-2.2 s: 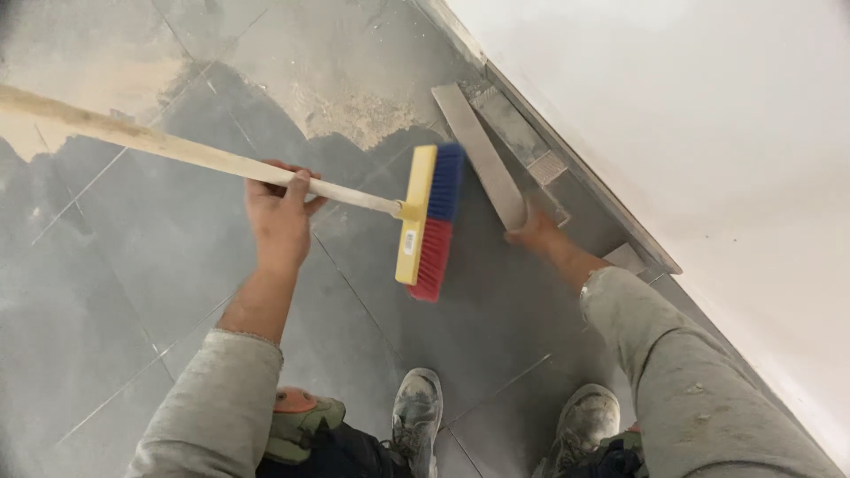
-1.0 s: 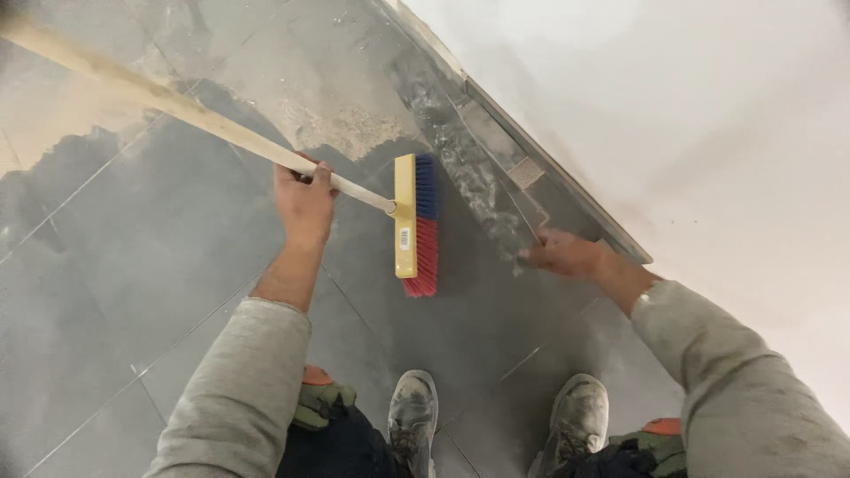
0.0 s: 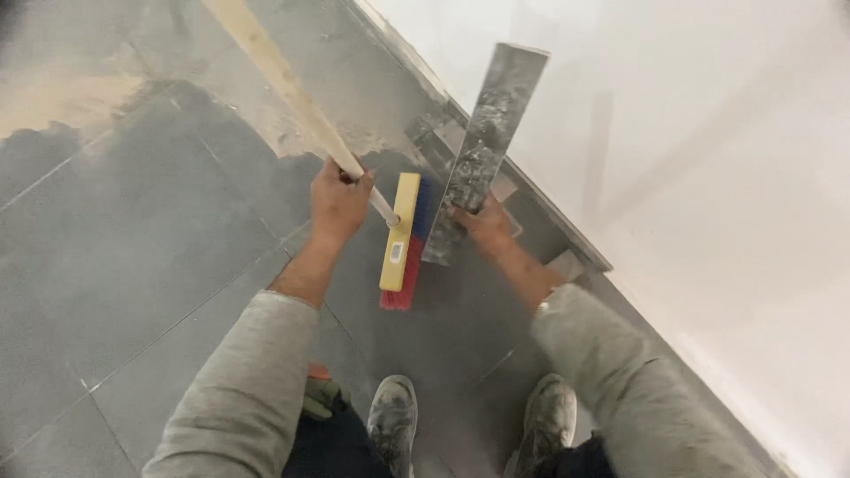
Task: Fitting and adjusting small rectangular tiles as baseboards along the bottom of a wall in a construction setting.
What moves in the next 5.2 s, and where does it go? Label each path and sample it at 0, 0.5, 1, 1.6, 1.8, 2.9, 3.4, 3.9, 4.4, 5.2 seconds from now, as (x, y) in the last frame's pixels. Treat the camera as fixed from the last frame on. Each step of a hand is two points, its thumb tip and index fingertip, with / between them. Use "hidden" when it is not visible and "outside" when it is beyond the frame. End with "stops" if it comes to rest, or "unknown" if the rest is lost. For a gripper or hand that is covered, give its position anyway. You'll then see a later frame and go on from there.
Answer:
broom with red and blue bristles: (400, 230) (427, 214) (478, 224) (482, 242) (484, 239) (495, 235) (499, 231) (500, 232) (494, 231) (441, 206)
long dust-mottled gray tile strip: (485, 150) (577, 248) (637, 314) (655, 358) (679, 360) (658, 356) (658, 355) (659, 338) (647, 331) (677, 341)
left hand: (372, 171)/(361, 163) (389, 177)/(372, 172) (395, 169)/(379, 161) (412, 178)/(398, 170) (416, 179)/(404, 170) (411, 172)/(400, 162) (410, 170)/(395, 158) (412, 170)/(398, 158) (408, 169)/(395, 160) (335, 169)/(322, 162)
right hand: (449, 215)/(462, 190) (509, 259)/(525, 245) (558, 294)/(571, 279) (620, 319)/(619, 315) (636, 320)/(629, 319) (587, 330)/(598, 319) (598, 344)/(590, 325) (641, 327)/(632, 318) (613, 319)/(609, 315) (502, 230)/(525, 205)

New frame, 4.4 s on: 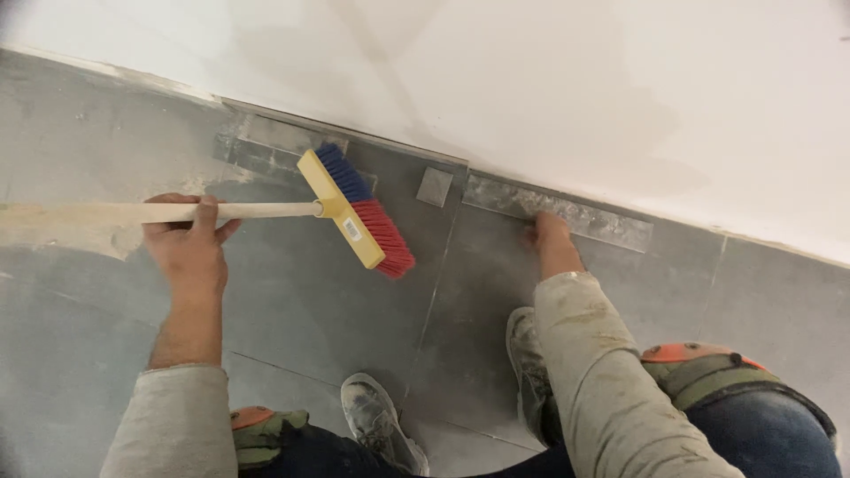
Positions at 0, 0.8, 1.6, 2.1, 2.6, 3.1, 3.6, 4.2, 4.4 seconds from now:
broom with red and blue bristles: (340, 208) (279, 214) (251, 201) (243, 203) (258, 211) (283, 223) (293, 214) stops
small square gray tile: (434, 187) (434, 187) (434, 187) (434, 187) (434, 187) (434, 187) (443, 184) (435, 205) (421, 248)
medium tile with ribbed beige back: (294, 138) (294, 138) (289, 129) (305, 151) (368, 198) (423, 235) stops
short dusty gray rectangular tile: (280, 134) (280, 134) (278, 122) (292, 146) (354, 192) (407, 231) stops
left hand: (209, 201)/(189, 200) (143, 239)/(124, 241) (132, 243)/(119, 248) (136, 238)/(120, 243) (147, 236)/(127, 237) (164, 226)/(143, 228) (173, 219)/(152, 221) (163, 212)/(142, 214) (171, 207)/(150, 210)
right hand: (540, 216)/(536, 214) (384, 197)/(395, 162) (349, 174)/(349, 132) (358, 183)/(361, 141) (400, 224)/(411, 191) (449, 256)/(456, 216) (445, 210)/(443, 166) (444, 233)/(454, 189) (436, 268)/(425, 228)

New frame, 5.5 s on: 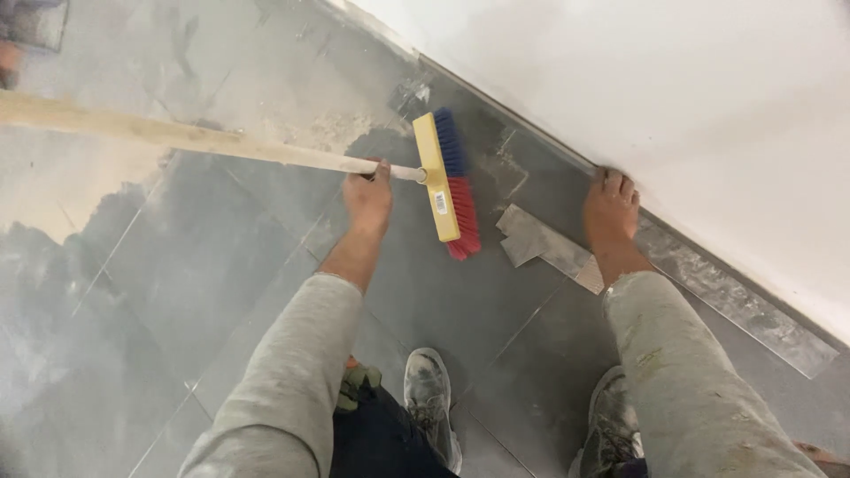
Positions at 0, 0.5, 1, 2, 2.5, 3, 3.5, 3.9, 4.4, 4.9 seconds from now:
broom with red and blue bristles: (436, 177) (455, 187) (442, 191) (409, 211) (424, 195) (422, 188) (430, 183) (417, 196) stops
long dust-mottled gray tile strip: (733, 297) (733, 297) (733, 297) (733, 297) (733, 297) (733, 297) (731, 276) (723, 282) (683, 258) (579, 225)
longest dark gray tile with ribbed back: (523, 126) (517, 144) stops
left hand: (388, 165)/(382, 164) (398, 164)/(392, 165) (396, 148)/(388, 153) (390, 148)/(374, 153) (399, 152)/(389, 142) (390, 146)/(384, 140) (443, 185)/(427, 169) (536, 227)/(546, 189) (569, 232)/(590, 202) (503, 212)/(521, 180)
right hand: (598, 203)/(605, 166) (582, 212)/(583, 200) (576, 209)/(577, 200) (562, 230)/(574, 213) (543, 237)/(553, 213) (558, 222)/(581, 209) (661, 265)/(687, 238) (662, 278)/(695, 242) (601, 260)/(616, 215) (555, 258)/(561, 197)

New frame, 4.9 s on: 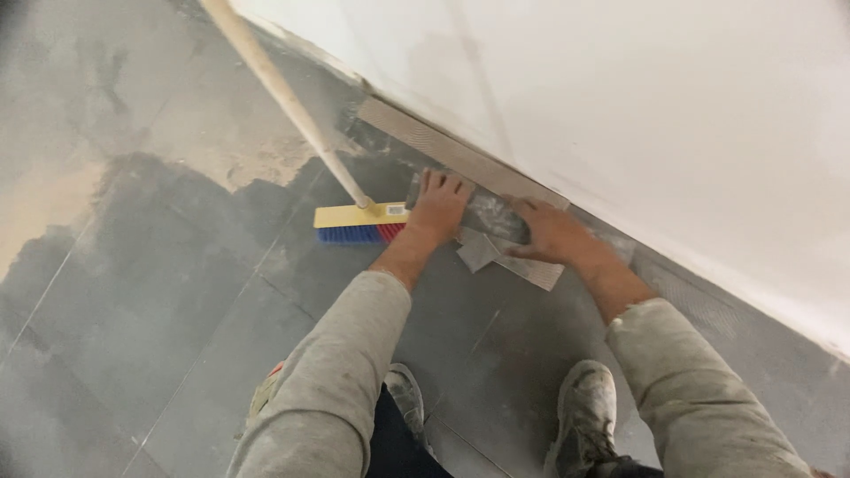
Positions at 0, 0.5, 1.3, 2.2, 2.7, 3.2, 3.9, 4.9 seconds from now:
long dust-mottled gray tile strip: (515, 223) (466, 171) (460, 198) (465, 206) (456, 207) stops
longest dark gray tile with ribbed back: (462, 159) (462, 159) (462, 159) (462, 159) (448, 149) (446, 144) (449, 129) (460, 145)
left hand: (453, 215)/(467, 183) (423, 222)/(423, 173) (411, 243)/(417, 200) (419, 243)/(429, 206) (419, 243)/(433, 209) (421, 247)/(434, 212) (421, 248)/(438, 215) (424, 248)/(444, 217)
right hand: (506, 256)/(506, 196) (486, 209)/(496, 162) (478, 223)/(487, 183) (474, 230)/(480, 195) (529, 207)/(529, 176) (535, 196)/(530, 177) (541, 187)/(539, 170) (563, 214)/(562, 208)

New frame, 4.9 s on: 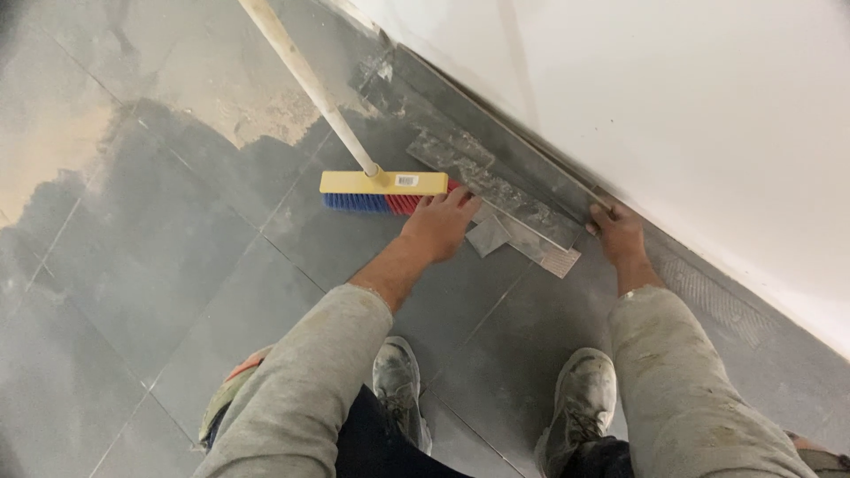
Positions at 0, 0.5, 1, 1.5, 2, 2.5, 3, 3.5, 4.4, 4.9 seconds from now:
long dust-mottled gray tile strip: (494, 190) (494, 190) (494, 190) (494, 190) (494, 190) (488, 182) (495, 180) (472, 164) (442, 192) (448, 193)
longest dark gray tile with ribbed back: (502, 126) (489, 128) (487, 127) (487, 127) (483, 122) (482, 115) stops
left hand: (455, 229)/(478, 199) (452, 233)/(479, 199) (451, 236)/(478, 200) (454, 229)/(477, 199) (454, 229)/(479, 198) (449, 232)/(470, 201) (449, 233)/(474, 196) (461, 196)/(463, 155) (424, 193)/(416, 190) (432, 172)/(430, 182)
right hand: (594, 207)/(593, 202) (587, 189)/(592, 188) (583, 214)/(593, 196) (586, 210)/(596, 212) (590, 203)/(591, 206) (524, 224)/(541, 187) (523, 227)/(544, 186) (535, 223)/(541, 175) (513, 189)/(503, 139) (494, 173)/(485, 180)

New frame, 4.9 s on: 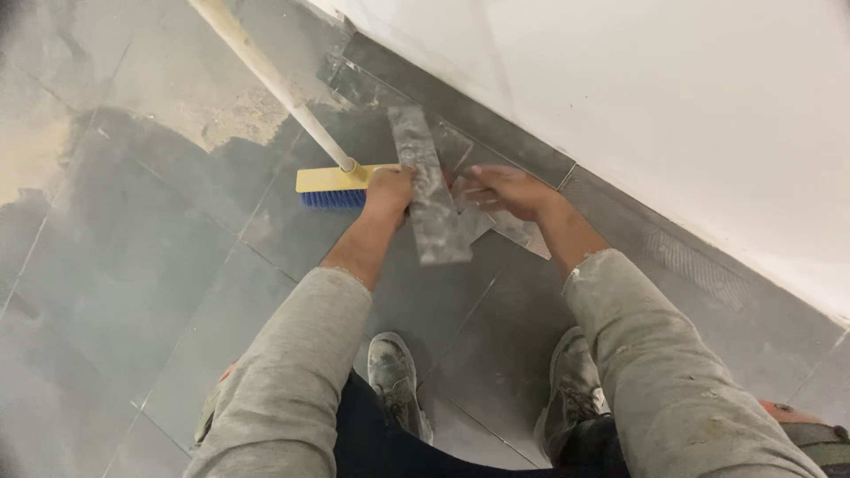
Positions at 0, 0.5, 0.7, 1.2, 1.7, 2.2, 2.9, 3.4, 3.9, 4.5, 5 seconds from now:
long dust-mottled gray tile strip: (429, 189) (412, 133) (399, 131) (432, 122) (481, 123) (488, 122) (485, 125) (486, 122) (494, 124) stops
small square gray tile: (473, 224) (473, 224) (473, 224) (473, 224) (473, 224) (473, 224) (473, 224) (473, 224) (473, 224) (481, 223) (492, 207)
left hand: (413, 168)/(412, 178) (409, 143)/(413, 148) (402, 141)/(403, 142) (421, 155)/(410, 143) (440, 167)/(428, 154) (439, 171)/(429, 154) (442, 169)/(433, 156) (437, 168)/(427, 152) (448, 172)/(438, 156) stops
right hand: (476, 165)/(467, 173) (540, 163)/(476, 177) (508, 173)/(475, 176) (520, 175)/(520, 172) (551, 173)/(549, 172) (558, 167)/(559, 168) (543, 184)/(571, 174) (541, 185)/(577, 176) (484, 239)/(466, 200) (499, 234)/(475, 203) (494, 226)/(500, 198)

